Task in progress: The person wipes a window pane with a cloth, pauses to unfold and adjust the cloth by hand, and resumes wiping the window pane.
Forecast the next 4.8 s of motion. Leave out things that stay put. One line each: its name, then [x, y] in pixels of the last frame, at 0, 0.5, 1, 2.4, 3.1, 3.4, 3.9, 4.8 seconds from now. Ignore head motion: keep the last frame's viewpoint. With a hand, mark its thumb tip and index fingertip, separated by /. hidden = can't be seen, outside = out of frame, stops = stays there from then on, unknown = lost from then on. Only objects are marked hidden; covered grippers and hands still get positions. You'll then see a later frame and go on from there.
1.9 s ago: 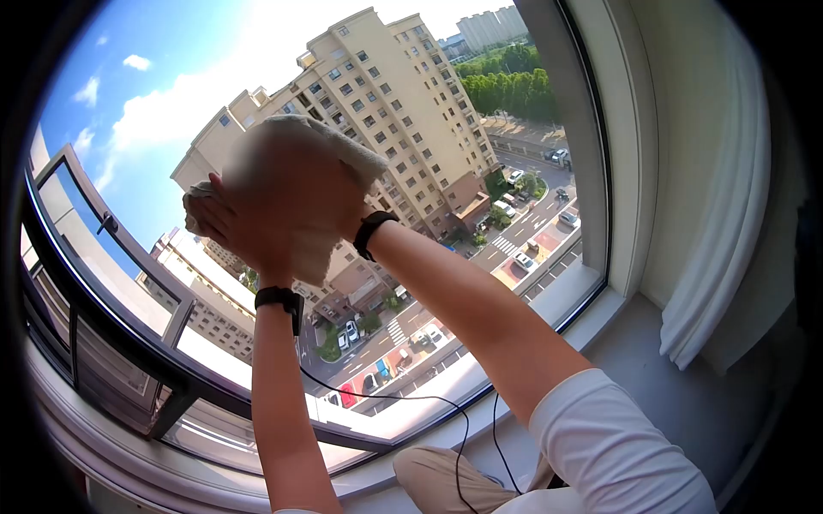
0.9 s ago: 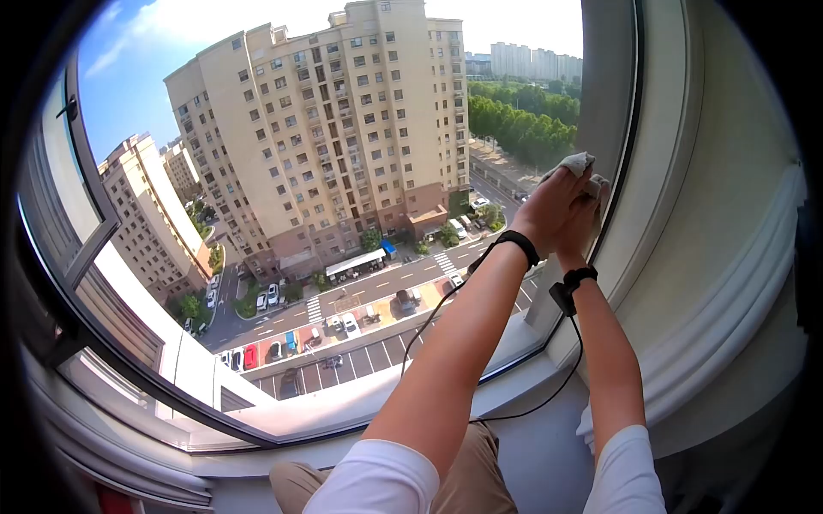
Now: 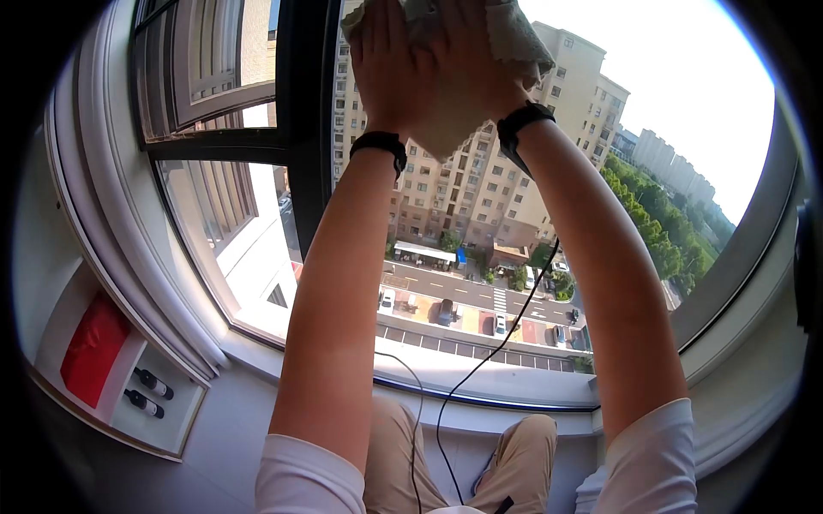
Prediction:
grey-green cleaning cloth: [447, 58] [421, 185] [659, 112] [675, 140] [669, 146] [668, 156] [662, 163] [659, 181]
left hand: [428, 43]/[397, 1] [417, 177]/[361, 139] [652, 88]/[647, 37] [684, 120]/[682, 70] [681, 127]/[682, 84] [686, 139]/[682, 107] [684, 153]/[679, 118] [671, 169]/[676, 124]
right hand: [425, 40]/[419, 9] [405, 187]/[397, 144] [667, 97]/[692, 78] [688, 120]/[701, 110] [686, 126]/[697, 118] [688, 132]/[693, 126] [673, 144]/[687, 132] [674, 166]/[690, 150]

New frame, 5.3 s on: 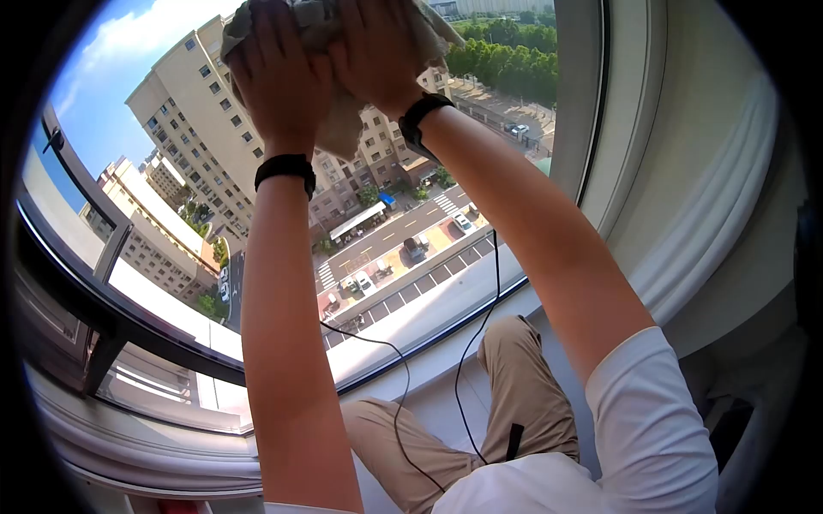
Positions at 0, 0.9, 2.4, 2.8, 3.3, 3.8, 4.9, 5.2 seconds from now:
grey-green cleaning cloth: [334, 58] [361, 80] [268, 165] [265, 168] [254, 176] [254, 178] [222, 82] [243, 42]
left hand: [315, 46]/[284, 3] [339, 80]/[311, 34] [233, 178]/[197, 140] [238, 177]/[202, 142] [235, 188]/[199, 149] [240, 192]/[199, 154] [190, 74]/[136, 84] [223, 8]/[148, 21]
right hand: [330, 36]/outside [353, 80]/[355, 21] [263, 176]/[240, 122] [262, 175]/[242, 124] [271, 171]/[242, 127] [273, 172]/[243, 130] [238, 23]/outside outside

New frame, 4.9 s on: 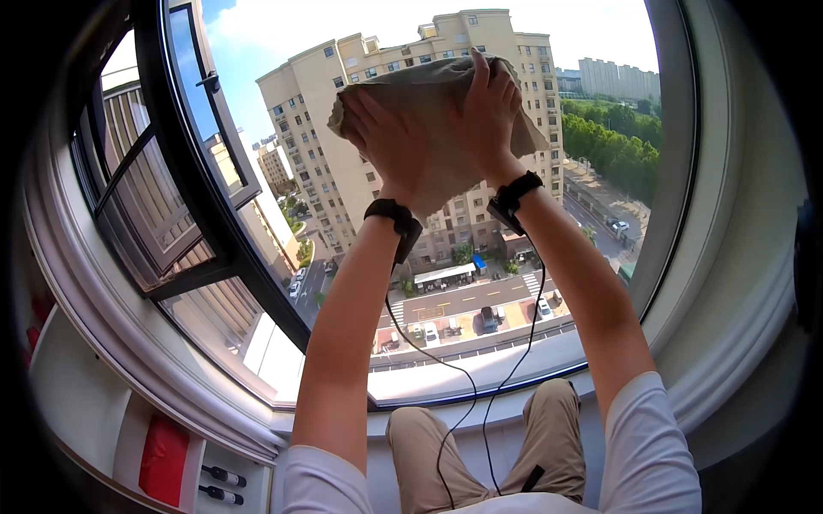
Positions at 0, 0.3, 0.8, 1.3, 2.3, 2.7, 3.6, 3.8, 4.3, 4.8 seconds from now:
grey-green cleaning cloth: [435, 128] [450, 103] [520, 113] [562, 111] [659, 202] [654, 176] [301, 101] [273, 136] [274, 173] [321, 116]
left hand: [407, 108]/[360, 91] [437, 67]/[377, 44] [507, 71]/[486, 30] [547, 76]/[530, 32] [667, 203]/[673, 177] [664, 183]/[666, 152] [276, 85]/[240, 73] [250, 123]/[215, 113] [247, 175]/[216, 161] [283, 116]/[249, 102]
right hand: [453, 89]/[479, 50] [494, 66]/[501, 35] [570, 87]/[576, 85] [560, 89]/[597, 75] [650, 200]/[665, 190] [640, 188]/[654, 174] [278, 86]/[273, 49] [253, 121]/[243, 86] [257, 168]/[234, 143] [317, 101]/[296, 70]

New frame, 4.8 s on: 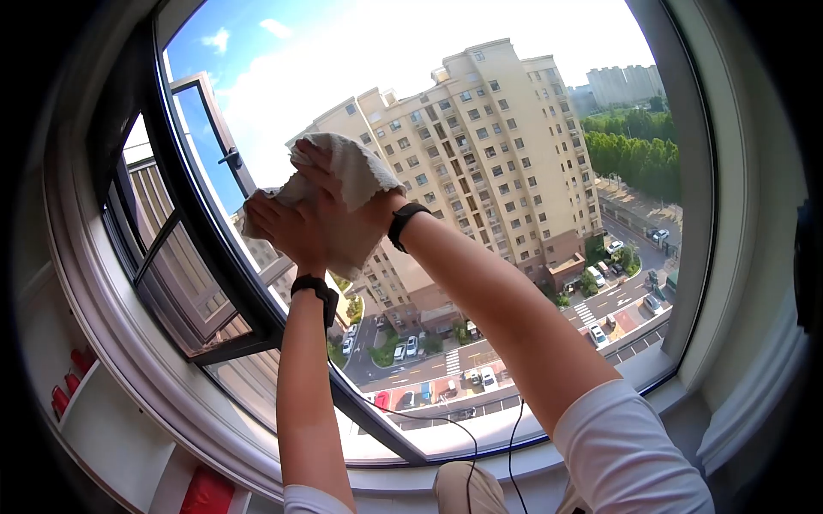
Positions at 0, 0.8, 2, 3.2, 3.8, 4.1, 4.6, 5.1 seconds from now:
grey-green cleaning cloth: [328, 199] [442, 127] [471, 187] [496, 230] [499, 233] [501, 238] [504, 244] [506, 252]
left hand: [294, 201]/[260, 192] [415, 108]/[378, 77] [458, 167]/[423, 133] [487, 217]/[460, 179] [489, 225]/[465, 183] [490, 228]/[467, 186] [494, 236]/[475, 195] [500, 246]/[484, 208]
right hand: [320, 186]/[293, 160] [445, 108]/[436, 69] [480, 166]/[467, 126] [504, 219]/[495, 179] [505, 224]/[497, 185] [509, 227]/[498, 189] [512, 234]/[501, 198] [515, 244]/[505, 210]

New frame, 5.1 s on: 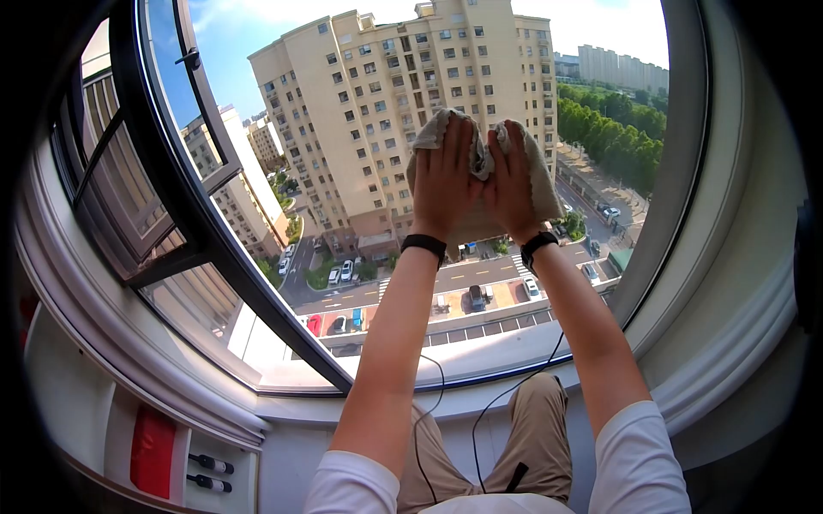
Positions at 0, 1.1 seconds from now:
grey-green cleaning cloth: [482, 176] [483, 199]
left hand: [476, 168]/[467, 124] [480, 195]/[476, 151]
right hand: [492, 170]/[490, 132] [491, 194]/[493, 157]

